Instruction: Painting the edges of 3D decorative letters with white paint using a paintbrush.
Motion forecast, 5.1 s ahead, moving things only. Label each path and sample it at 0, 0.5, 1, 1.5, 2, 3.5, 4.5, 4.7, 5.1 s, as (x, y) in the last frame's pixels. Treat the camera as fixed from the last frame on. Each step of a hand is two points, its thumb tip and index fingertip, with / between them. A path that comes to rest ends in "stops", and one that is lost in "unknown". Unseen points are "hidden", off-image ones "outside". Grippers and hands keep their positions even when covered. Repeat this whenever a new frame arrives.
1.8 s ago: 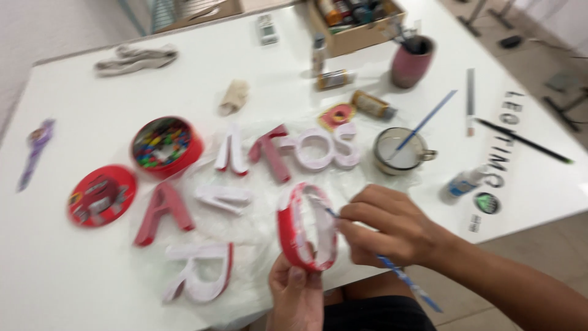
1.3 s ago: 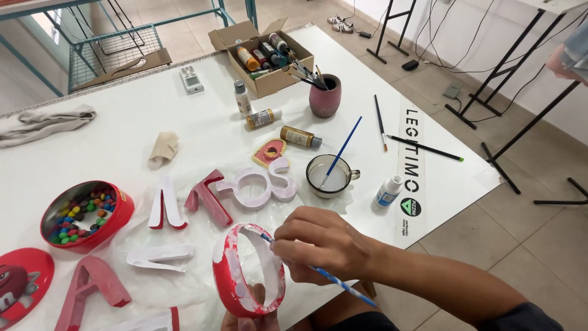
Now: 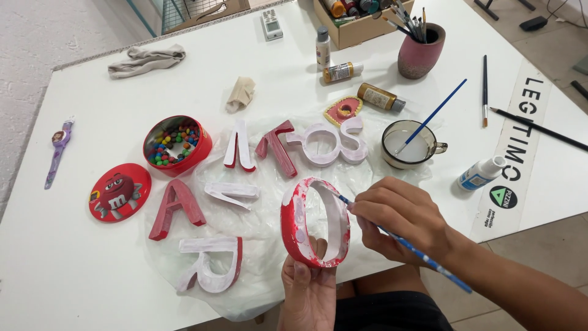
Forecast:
blue paintbrush with white paint stains: (397, 237) (392, 245) (387, 234) (403, 252) (390, 246) (385, 264) (391, 240) (392, 223) (399, 222)
left hand: (300, 263)/(311, 252) (301, 264)/(309, 261) (303, 265)/(313, 248) (300, 264)/(309, 244) (299, 262)/(309, 258) (282, 256)/(298, 261) (284, 256)/(296, 270) (284, 256)/(299, 259) (282, 256)/(294, 269)
right hand: (356, 213)/(354, 209) (356, 221)/(350, 214) (349, 209)/(344, 203) (362, 223)/(355, 214) (361, 224)/(354, 216) (348, 247)/(342, 228) (358, 231)/(345, 211) (352, 210)/(345, 205) (361, 206)/(351, 201)

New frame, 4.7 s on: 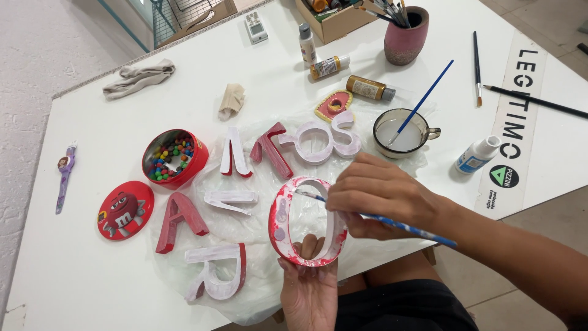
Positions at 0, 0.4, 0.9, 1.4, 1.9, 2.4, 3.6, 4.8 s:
blue paintbrush with white paint stains: (375, 218) (381, 217) (379, 220) (375, 214) (374, 218) (371, 229) (406, 234) (410, 255)
left hand: (282, 259)/(297, 260) (280, 259)/(294, 271) (281, 259)/(295, 273) (282, 263)/(297, 271) (282, 263)/(296, 275) (284, 264)/(295, 276) (282, 266)/(297, 269) (309, 255)/(308, 242)
right hand: (335, 209)/(328, 205) (342, 204)/(333, 200) (335, 206)/(330, 201) (328, 204)/(323, 201) (332, 209)/(326, 203) (334, 217)/(329, 209) (358, 204)/(350, 206) (375, 251)/(364, 246)

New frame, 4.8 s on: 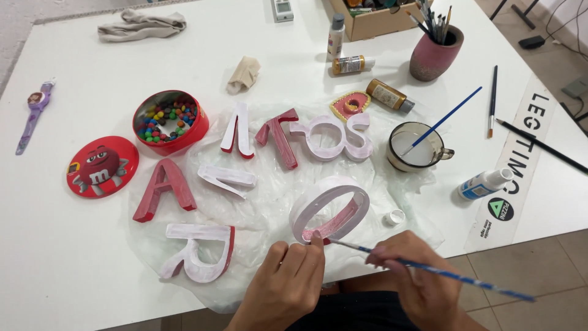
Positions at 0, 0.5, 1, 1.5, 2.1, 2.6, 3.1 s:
large red and white letter O: (329, 211) (327, 209) (309, 200) (304, 191) (314, 189) (317, 193) (330, 199)
blue paintbrush with white paint stains: (427, 268) (430, 278) (503, 245) (494, 226) (434, 204) (471, 206) (472, 205)
left hand: (318, 250)/(318, 236) (312, 249)/(318, 235) (315, 234)/(312, 225) (320, 219)/(317, 215) (328, 218)/(325, 213) (328, 225)/(324, 218) (335, 231)/(333, 222)
right hand: (390, 258)/(379, 251) (384, 258)/(376, 253) (472, 227)/(462, 221) (455, 214)/(443, 212) (417, 207)/(412, 206) (452, 206)/(436, 206) (477, 203)/(461, 206)

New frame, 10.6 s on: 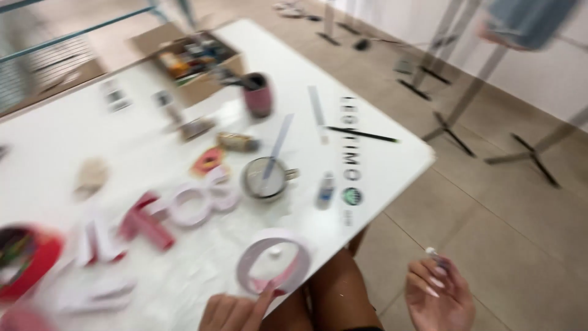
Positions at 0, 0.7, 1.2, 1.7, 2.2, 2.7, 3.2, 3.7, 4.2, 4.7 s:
large red and white letter O: (273, 262) (250, 227) (229, 228) (233, 239) (268, 249) (268, 248) (267, 248) (267, 247) (266, 243) (267, 242)
blue paintbrush with white paint stains: (439, 263) (347, 205) (350, 223) (299, 243) (331, 247) (323, 240) (332, 228) (332, 217) (325, 235) (320, 226)
left hand: (267, 304)/(273, 283) (234, 261)/(242, 245) (217, 259)/(226, 251) (202, 278)/(220, 279) (239, 275)/(249, 275) (238, 274)/(247, 274) (242, 272)/(249, 277) (238, 272)/(248, 279) (243, 271)/(250, 273) (245, 272)/(255, 280)
right hand: (448, 264)/(443, 265) (336, 211)/(331, 211) (360, 230)/(365, 218) (326, 249)/(305, 236) (302, 251)/(302, 240) (297, 240)/(296, 232) (297, 226)/(298, 217) (299, 214)/(301, 209) (305, 228)/(303, 224) (290, 218)/(293, 211)

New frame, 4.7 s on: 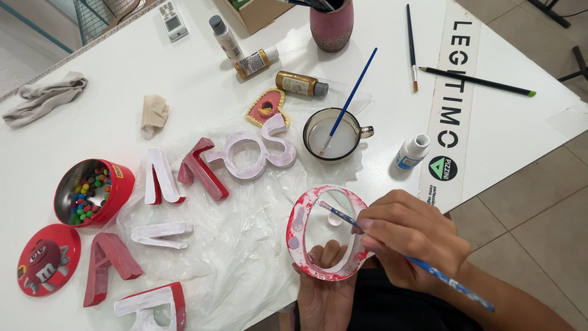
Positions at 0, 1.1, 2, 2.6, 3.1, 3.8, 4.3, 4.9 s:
large red and white letter O: (328, 233) (326, 230) (323, 227) (322, 226) (319, 224) (313, 223) (316, 233) (312, 236)
blue paintbrush with white paint stains: (404, 256) (403, 240) (417, 256) (388, 235) (378, 253) (381, 292) (419, 237) (407, 222)
left hand: (302, 264)/(312, 271) (298, 261)/(311, 260) (294, 259)/(304, 257) (292, 259)/(303, 255) (295, 260)/(305, 253) (291, 259)/(299, 258) (291, 263)/(298, 261) (286, 271)/(294, 264)
right hand: (361, 236)/(366, 227) (363, 232)/(360, 223) (372, 241)/(372, 231) (354, 230)/(355, 223) (351, 238)/(351, 229) (345, 283)/(337, 266) (381, 231)/(365, 227) (381, 217)/(367, 210)

